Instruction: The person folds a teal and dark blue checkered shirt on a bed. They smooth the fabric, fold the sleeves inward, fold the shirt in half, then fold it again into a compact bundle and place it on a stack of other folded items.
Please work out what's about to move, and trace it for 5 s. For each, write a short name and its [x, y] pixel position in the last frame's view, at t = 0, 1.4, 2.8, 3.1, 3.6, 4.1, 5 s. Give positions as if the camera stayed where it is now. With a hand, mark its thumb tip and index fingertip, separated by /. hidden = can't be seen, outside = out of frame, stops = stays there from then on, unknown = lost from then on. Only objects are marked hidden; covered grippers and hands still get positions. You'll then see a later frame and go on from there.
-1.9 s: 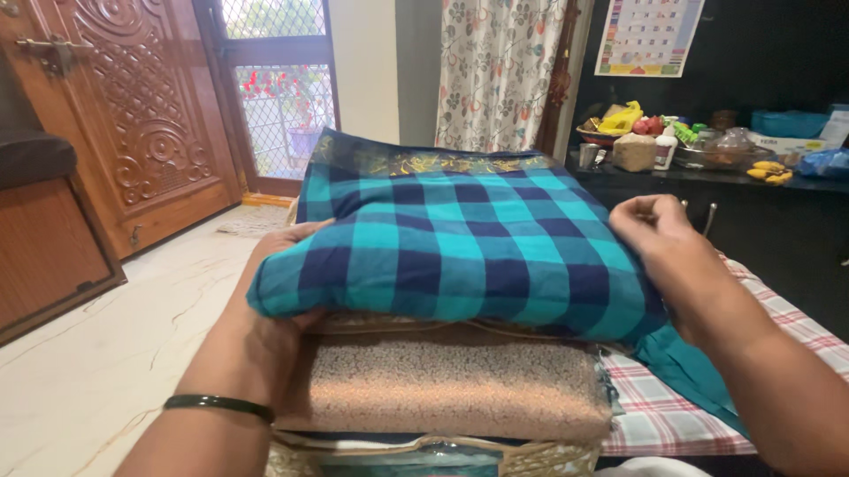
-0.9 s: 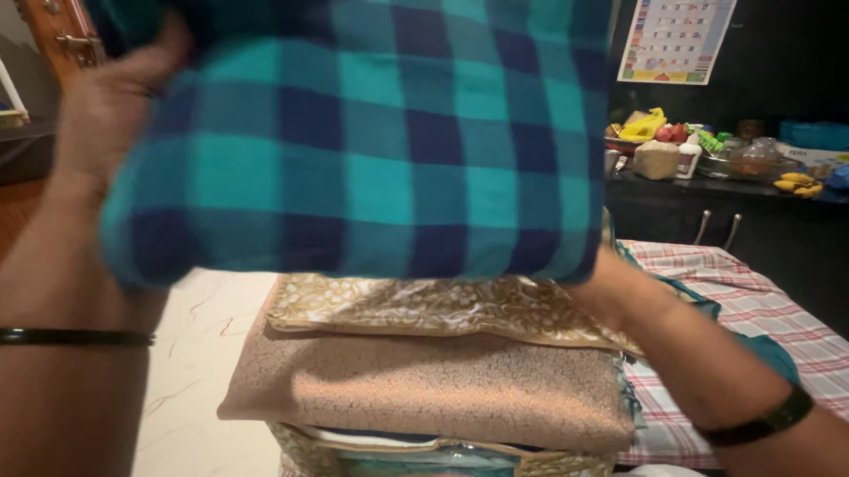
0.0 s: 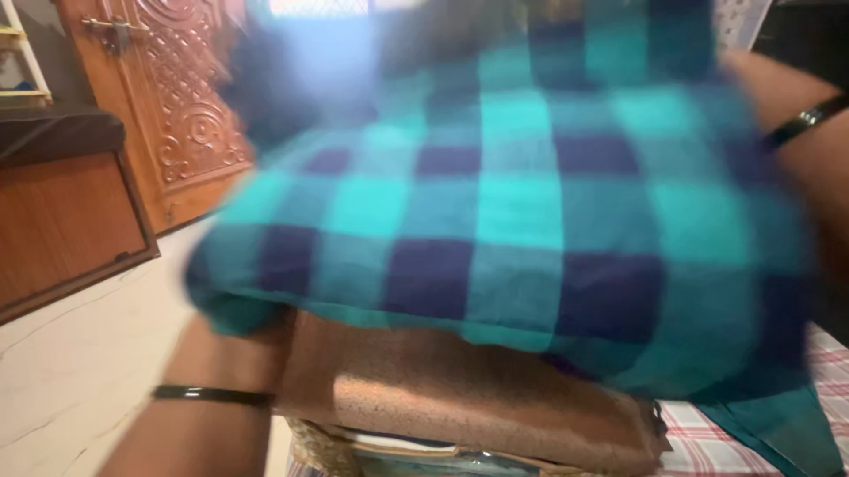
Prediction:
teal and navy checkered folded cloth: [504, 212] [520, 264] [482, 290] [464, 295] [468, 247] stops
beige floral storage bag with lid flap: [444, 460] [530, 113] [474, 195] [478, 199] [467, 220] [471, 201] [460, 179]
left hand: [350, 233]/[361, 231] [378, 195]/[357, 176] [488, 201]/[479, 188] [461, 194]/[452, 178] [420, 206]/[412, 176] [311, 365]/[296, 344] [383, 338]/[375, 387]
right hand: [577, 64]/[567, 54] [545, 86]/[543, 71] [511, 230]/[497, 208] [500, 253]/[489, 233] [500, 268]/[487, 234] [520, 250]/[504, 230] [489, 199]/[482, 194]

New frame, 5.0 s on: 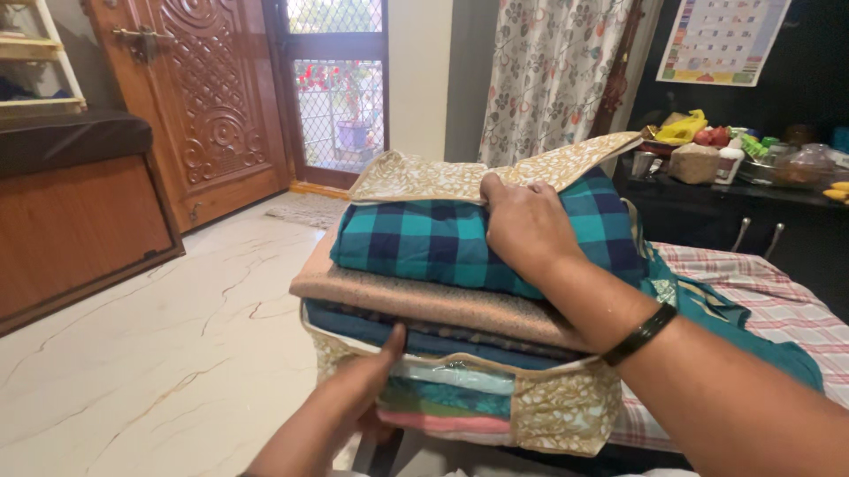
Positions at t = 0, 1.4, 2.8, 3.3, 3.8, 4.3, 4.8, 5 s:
beige floral storage bag with lid flap: [471, 186] [487, 184] [465, 205] [450, 207] [446, 191] [465, 213] [473, 211] [483, 209]
left hand: [403, 334]/[396, 381] [464, 297]/[459, 287] [576, 210]/[558, 204] [544, 170]/[535, 177] [588, 176]/[584, 177] [579, 269]/[577, 236] [620, 314]/[577, 239] [619, 341]/[575, 232]
right hand: [499, 203]/[492, 199] [498, 218]/[494, 214] [464, 271]/[452, 266] [552, 210]/[545, 193] [528, 218]/[517, 211] [565, 214]/[535, 218] [574, 244]/[553, 226] [623, 305]/[610, 285]

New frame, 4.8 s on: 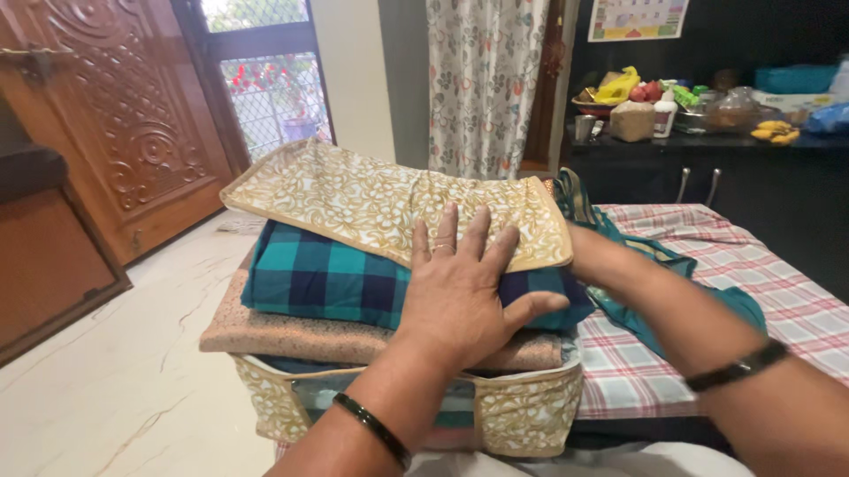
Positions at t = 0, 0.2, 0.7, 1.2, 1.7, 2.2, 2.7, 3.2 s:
left hand: [555, 300]/[509, 223] [558, 326]/[506, 216] [541, 327]/[510, 214] [541, 325]/[509, 214] [538, 326]/[508, 217] [509, 307]/[497, 211] [415, 246]/[395, 215] [224, 229]/[206, 241]
right hand: [517, 223]/[495, 208] [573, 278]/[559, 260] [582, 327]/[570, 311] [591, 353]/[587, 338] [558, 384]/[551, 366] [532, 327]/[535, 311] [530, 324]/[544, 311] [541, 330]/[547, 317]

